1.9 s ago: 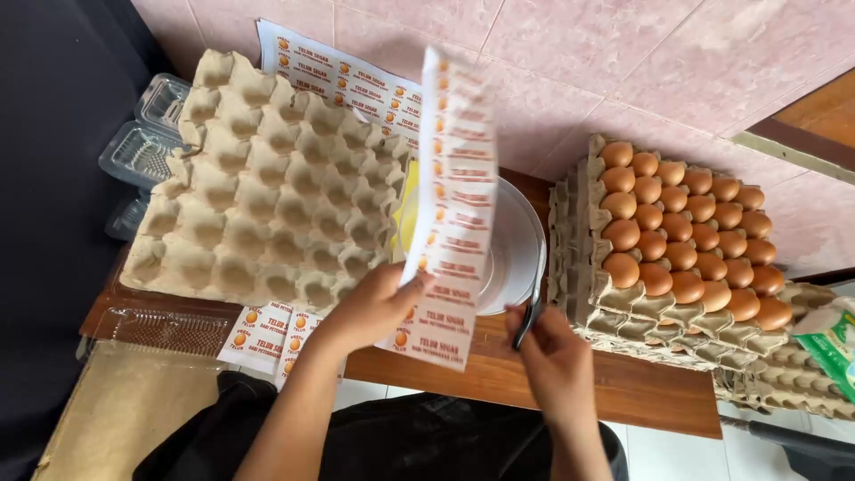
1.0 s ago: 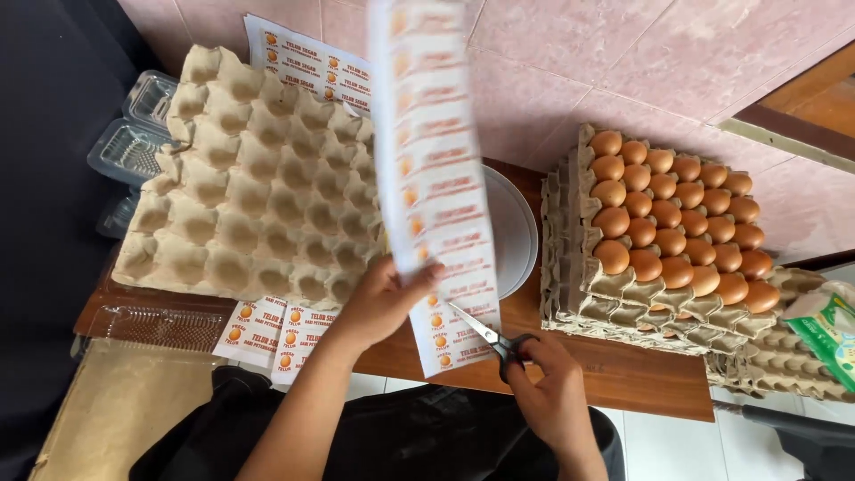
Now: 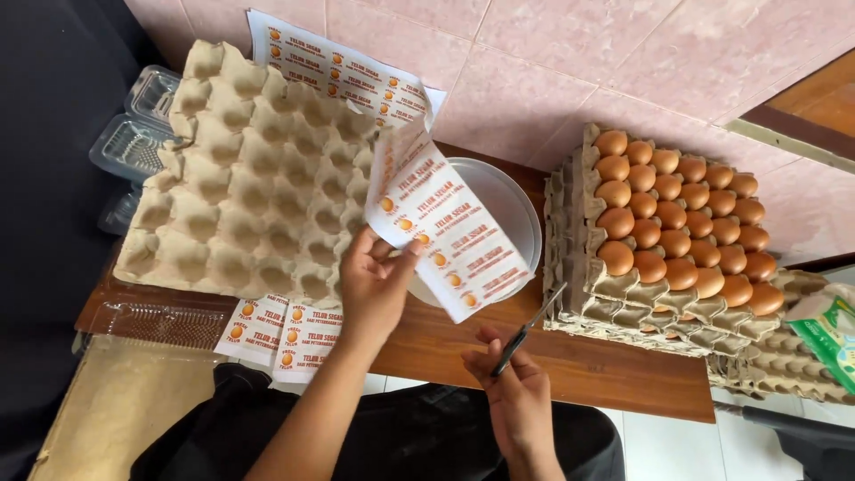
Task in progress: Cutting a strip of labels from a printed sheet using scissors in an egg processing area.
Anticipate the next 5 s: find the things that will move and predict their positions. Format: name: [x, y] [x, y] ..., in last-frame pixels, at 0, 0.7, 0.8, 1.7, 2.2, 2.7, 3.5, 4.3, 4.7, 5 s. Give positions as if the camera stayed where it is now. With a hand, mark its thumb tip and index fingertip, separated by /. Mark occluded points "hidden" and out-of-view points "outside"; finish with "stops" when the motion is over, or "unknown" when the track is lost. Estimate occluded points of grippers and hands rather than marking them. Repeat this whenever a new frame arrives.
long strip of printed egg labels: [422, 195] [414, 220] [424, 230] [419, 129] [482, 145] [493, 144] [466, 196] [437, 192] [416, 184] [411, 184]
black-handled scissors: [525, 330] [576, 308] [582, 297] [591, 268] [527, 309] [511, 291] [515, 257] [476, 338] [455, 346] [446, 348]
left hand: [420, 249]/[406, 220] [335, 217]/[313, 187] [311, 220]/[289, 195] [345, 227]/[346, 208] [435, 268]/[432, 249] [456, 282]/[448, 252] [461, 289]/[455, 277] [453, 275]/[446, 257] [440, 264]/[434, 250] [433, 262]/[428, 250]
right hand: [497, 347]/[481, 333] [554, 322]/[552, 322] [567, 310]/[564, 325] [567, 294]/[564, 289] [505, 329]/[496, 330] [481, 303]/[476, 294] [498, 284]/[505, 301] [447, 355]/[440, 349] [430, 360]/[427, 362] [420, 364]/[419, 364]

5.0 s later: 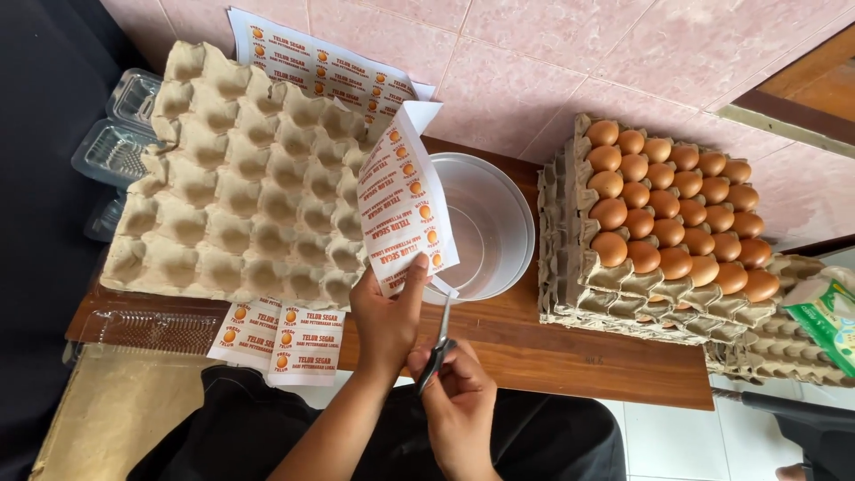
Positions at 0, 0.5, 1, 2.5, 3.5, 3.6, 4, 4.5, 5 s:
long strip of printed egg labels: [399, 180] [403, 168] [471, 208] [424, 170] [424, 165] [423, 164] [422, 169] [431, 192] [429, 195]
black-handled scissors: [440, 345] [463, 327] [459, 346] [456, 356] [460, 346] [459, 345] [455, 345] [465, 332] [460, 333]
left hand: [424, 259]/[419, 247] [416, 254]/[407, 240] [424, 291]/[424, 282] [434, 287]/[436, 271] [439, 284]/[433, 249] [437, 283]/[431, 247] [439, 284]/[431, 248] [452, 292]/[442, 251] [447, 293]/[439, 254]
right hand: [414, 362]/[413, 362] [443, 354]/[442, 368] [439, 373]/[440, 385] [436, 383]/[435, 392] [442, 376]/[443, 386] [442, 377]/[443, 387] [441, 376]/[440, 385] [456, 360]/[449, 371] [449, 361]/[443, 372]

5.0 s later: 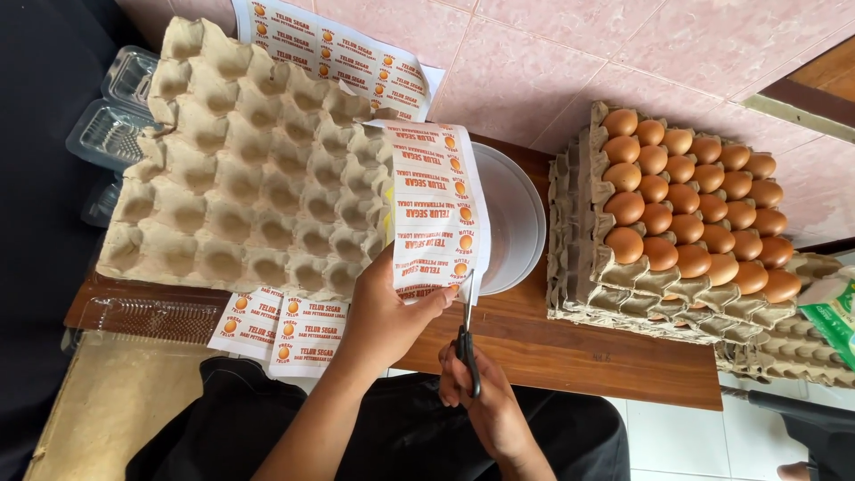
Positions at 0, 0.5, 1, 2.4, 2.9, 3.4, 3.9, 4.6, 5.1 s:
long strip of printed egg labels: [437, 187] [438, 180] [445, 166] [464, 186] [454, 171] [464, 183] [456, 177] stops
black-handled scissors: [466, 330] [469, 330] [474, 325] [474, 327] [480, 327] [481, 322] [478, 320] stops
left hand: [454, 290]/[447, 249] [445, 296]/[448, 260] [444, 265]/[445, 255] [456, 290]/[455, 285] [462, 280]/[459, 262] [471, 286]/[462, 254] [476, 286]/[452, 244] [475, 286]/[458, 251] [474, 286]/[458, 254]
right hand: [454, 359]/[448, 369] [457, 357]/[452, 367] [460, 354]/[457, 367] [459, 356]/[461, 367] [464, 356]/[462, 364] [469, 349]/[456, 357] stops

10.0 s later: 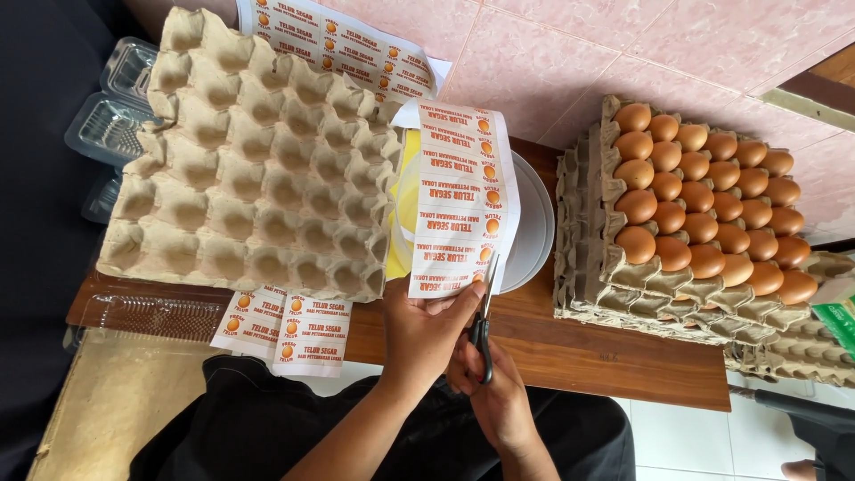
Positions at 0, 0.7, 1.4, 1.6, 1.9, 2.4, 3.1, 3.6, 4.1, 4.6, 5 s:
long strip of printed egg labels: [465, 176] [466, 175] [465, 177] [460, 174] [461, 173] [461, 173] [462, 175] [463, 174] [462, 174] [460, 179] [432, 205]
black-handled scissors: [484, 315] [483, 315] [482, 315] [482, 314] [483, 314] [483, 314] [483, 315] [484, 316] [486, 315] [480, 325] [476, 343]
left hand: [482, 287]/[472, 255] [483, 286]/[476, 263] [482, 284]/[475, 260] [482, 283]/[470, 260] [481, 284]/[469, 259] [481, 283]/[468, 260] [483, 284]/[468, 258] [482, 284]/[468, 259] [484, 288]/[466, 249] [429, 242]/[434, 222] [453, 288]/[450, 250]
right hand: [467, 348]/[465, 367] [468, 348]/[472, 371] [469, 346]/[477, 372] [468, 347]/[475, 371] [469, 345]/[473, 369] [468, 347]/[472, 367] [468, 347]/[475, 370] [468, 348]/[471, 368] [469, 348]/[472, 367] [465, 353]/[469, 369] [464, 372]/[465, 384]

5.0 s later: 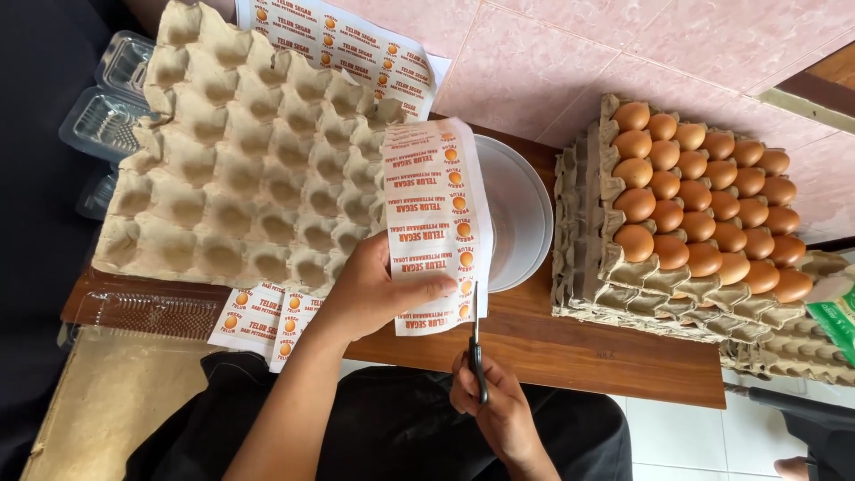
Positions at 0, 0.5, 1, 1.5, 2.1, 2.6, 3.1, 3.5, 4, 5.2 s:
long strip of printed egg labels: [433, 203] [430, 198] [436, 201] [428, 202] [430, 197] [423, 192] stops
black-handled scissors: [476, 342] [468, 346] [472, 341] [471, 341] [472, 331] [469, 328] stops
left hand: [453, 287]/[450, 249] [437, 274]/[439, 245] [452, 288]/[453, 258] [444, 286]/[448, 269] [446, 283]/[450, 262] [442, 280]/[448, 256] stops
right hand: [463, 371]/[464, 383] [454, 375]/[464, 393] [459, 372]/[461, 384] [458, 371]/[460, 384] [458, 362]/[457, 374] [456, 360]/[455, 372] [455, 360]/[458, 375] [458, 356]/[457, 370] [457, 355]/[459, 369] [453, 357]/[451, 367]

